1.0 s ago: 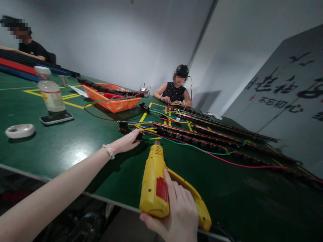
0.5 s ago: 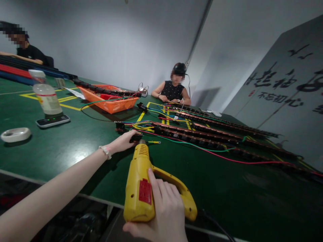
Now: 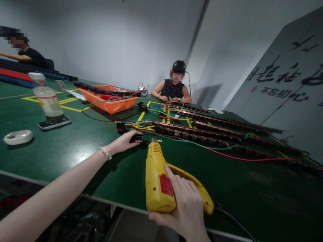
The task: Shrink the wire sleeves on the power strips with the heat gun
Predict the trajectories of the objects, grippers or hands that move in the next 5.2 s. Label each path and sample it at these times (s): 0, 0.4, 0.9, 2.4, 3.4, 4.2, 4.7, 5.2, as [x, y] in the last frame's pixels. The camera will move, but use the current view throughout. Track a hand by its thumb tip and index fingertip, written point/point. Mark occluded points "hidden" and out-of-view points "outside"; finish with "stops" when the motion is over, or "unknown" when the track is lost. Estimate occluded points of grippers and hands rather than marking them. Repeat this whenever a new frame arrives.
yellow heat gun: [160, 180] [169, 177] [162, 183] [161, 184] [155, 185] [160, 181] [144, 184] [158, 181]
right hand: [150, 210]/[168, 166] [156, 203]/[177, 165] [145, 215]/[171, 171] [142, 215]/[170, 171] [141, 216]/[163, 170] [144, 209]/[171, 169] [123, 217]/[155, 170] [146, 211]/[167, 168]

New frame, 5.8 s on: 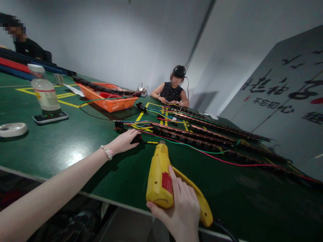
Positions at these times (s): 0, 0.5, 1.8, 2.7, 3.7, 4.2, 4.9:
yellow heat gun: [162, 178] [142, 182] [163, 179] [156, 179] [142, 188] [148, 188] [165, 176]
left hand: [139, 143]/[142, 135] [138, 143]/[143, 135] [141, 143]/[139, 138] [139, 144]/[143, 136] [140, 143]/[144, 136] [138, 143]/[143, 136] [133, 139]/[137, 133]
right hand: [147, 201]/[171, 168] [120, 213]/[154, 168] [148, 200]/[174, 168] [143, 207]/[165, 167] [123, 225]/[155, 172] [132, 222]/[157, 172] [154, 198]/[174, 167]

